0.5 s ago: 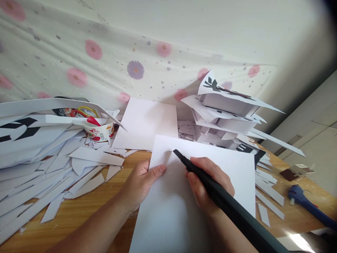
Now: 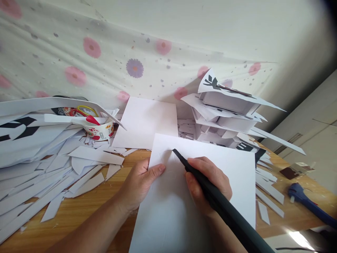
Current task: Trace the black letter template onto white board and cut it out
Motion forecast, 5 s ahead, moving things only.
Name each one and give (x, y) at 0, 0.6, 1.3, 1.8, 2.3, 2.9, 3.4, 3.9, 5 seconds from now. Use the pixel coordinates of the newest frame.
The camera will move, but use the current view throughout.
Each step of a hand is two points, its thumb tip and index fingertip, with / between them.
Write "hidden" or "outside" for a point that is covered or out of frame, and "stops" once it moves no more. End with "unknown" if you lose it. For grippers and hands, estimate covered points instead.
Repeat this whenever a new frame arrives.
black utility knife: (221, 204) (216, 207) (210, 206) (213, 213) (236, 209) (236, 209) (230, 211) (258, 199) (226, 197)
right hand: (190, 173)/(187, 163) (191, 178)/(189, 168) (194, 189)/(192, 176) (195, 194)/(194, 180) (194, 177)/(201, 170) (194, 176)/(193, 174) (193, 179)/(190, 178) (202, 167)/(206, 165) (188, 153)/(192, 149)

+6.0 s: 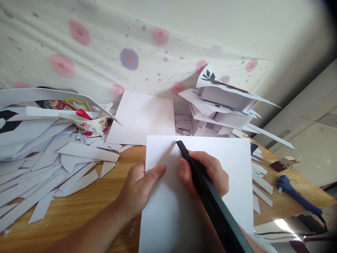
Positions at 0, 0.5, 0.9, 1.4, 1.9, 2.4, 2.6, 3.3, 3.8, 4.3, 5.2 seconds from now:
white foam board with scored lines: (197, 191) (197, 192) (197, 192) (198, 193) (198, 193) (187, 198) (185, 200) (188, 190) stops
black utility knife: (212, 200) (210, 206) (208, 211) (202, 216) (209, 219) (293, 188) (263, 151) (255, 142) (257, 149) (256, 147) (260, 144)
left hand: (163, 166)/(167, 169) (166, 165)/(168, 168) (166, 165)/(168, 165) (164, 166)/(168, 164) (165, 165)/(169, 164) (164, 163)/(168, 159) (161, 164)/(163, 159) (159, 161)/(163, 153) stops
right hand: (185, 161)/(190, 156) (184, 170)/(188, 164) (186, 175)/(189, 172) (184, 186)/(187, 182) (187, 191)/(191, 187) (224, 157)/(230, 147) (207, 145)/(210, 135) (197, 143)/(194, 136) (195, 143)/(191, 141) (200, 142)/(197, 143) (207, 143)/(203, 143)

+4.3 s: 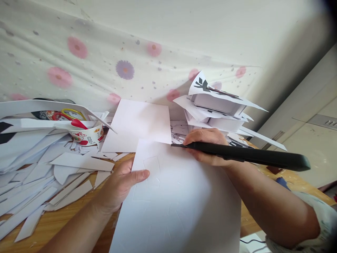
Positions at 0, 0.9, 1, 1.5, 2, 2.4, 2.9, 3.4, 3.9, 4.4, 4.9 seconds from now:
white foam board with scored lines: (181, 197) (180, 197) (180, 197) (181, 198) (181, 199) (182, 200) (182, 202) (182, 202) (181, 202) (181, 205) (180, 206)
black utility knife: (240, 153) (244, 150) (244, 151) (249, 190) (231, 203) (223, 209) (225, 211) (202, 213) (197, 214) (201, 220) (202, 230)
right hand: (189, 149)/(187, 150) (196, 150)/(193, 149) (197, 150)/(194, 149) (197, 159)/(194, 157) (195, 162)/(194, 158) (191, 166)/(192, 162) (190, 167)/(197, 165) (181, 169)/(191, 166) (179, 174)/(187, 171) (182, 178)/(188, 174) (184, 185)/(186, 180)

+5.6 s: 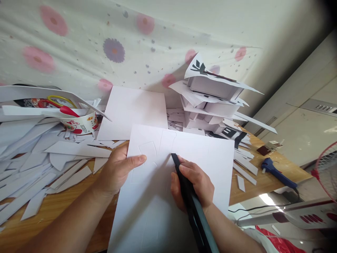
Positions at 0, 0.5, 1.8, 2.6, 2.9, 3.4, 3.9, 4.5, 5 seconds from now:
white foam board with scored lines: (174, 183) (174, 183) (179, 178) stops
black utility knife: (194, 207) (195, 211) (221, 191) (205, 193) (204, 195) (200, 199) (194, 203) (194, 205) (246, 151)
left hand: (148, 155)/(151, 143) (150, 154)/(152, 142) (145, 152)/(146, 140) (146, 150)/(146, 136) (147, 150)/(147, 137) (147, 149)/(147, 137) stops
right hand: (178, 174)/(179, 171) (179, 180)/(179, 177) (183, 152)/(186, 147) (181, 159)/(183, 153) (182, 161)/(183, 156) (180, 169)/(182, 164) (176, 175)/(180, 170) (176, 176)/(178, 173) (196, 147)/(197, 138)

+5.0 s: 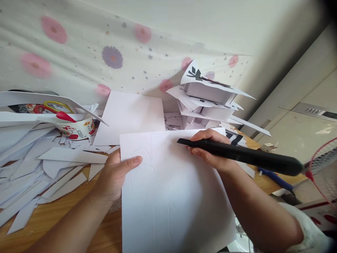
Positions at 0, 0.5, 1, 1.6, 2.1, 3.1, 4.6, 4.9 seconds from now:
white foam board with scored lines: (177, 186) (177, 185) (177, 184) (178, 183) (178, 184) (179, 177) stops
black utility knife: (240, 155) (237, 145) (239, 148) (243, 150) (245, 151) (228, 192) (211, 195) (209, 195)
left hand: (145, 154)/(145, 144) (144, 156)/(145, 145) (145, 154)/(144, 143) (146, 154)/(144, 143) (145, 154)/(144, 144) (139, 151)/(134, 138) (141, 151)/(136, 139) (142, 152)/(137, 140)
right hand: (193, 151)/(193, 142) (189, 150)/(183, 144) (193, 149)/(185, 145) (197, 151)/(191, 148) (198, 151)/(194, 149) (185, 148)/(188, 143) (183, 160)/(186, 155) (183, 162)/(187, 157)

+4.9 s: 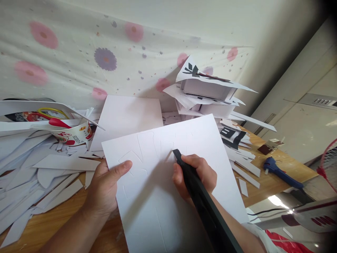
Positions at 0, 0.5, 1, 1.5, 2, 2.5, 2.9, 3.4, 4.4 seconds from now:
black utility knife: (206, 204) (207, 205) (209, 210) (243, 198) (234, 177) (232, 179) (235, 175) (237, 170) (232, 199)
left hand: (133, 158)/(130, 144) (134, 159)/(130, 144) (135, 158)/(130, 144) (135, 159)/(131, 144) (137, 159)/(138, 146) (136, 159)/(136, 149) (136, 157)/(137, 149) (136, 158)/(137, 149) (125, 157)/(122, 141)
right hand: (179, 166)/(182, 162) (178, 170)/(181, 164) (179, 176)/(181, 169) (195, 174)/(200, 164) (182, 169)/(181, 169) (182, 166)/(178, 170) (187, 164)/(184, 171) (186, 165)/(184, 169) (175, 167)/(183, 157)

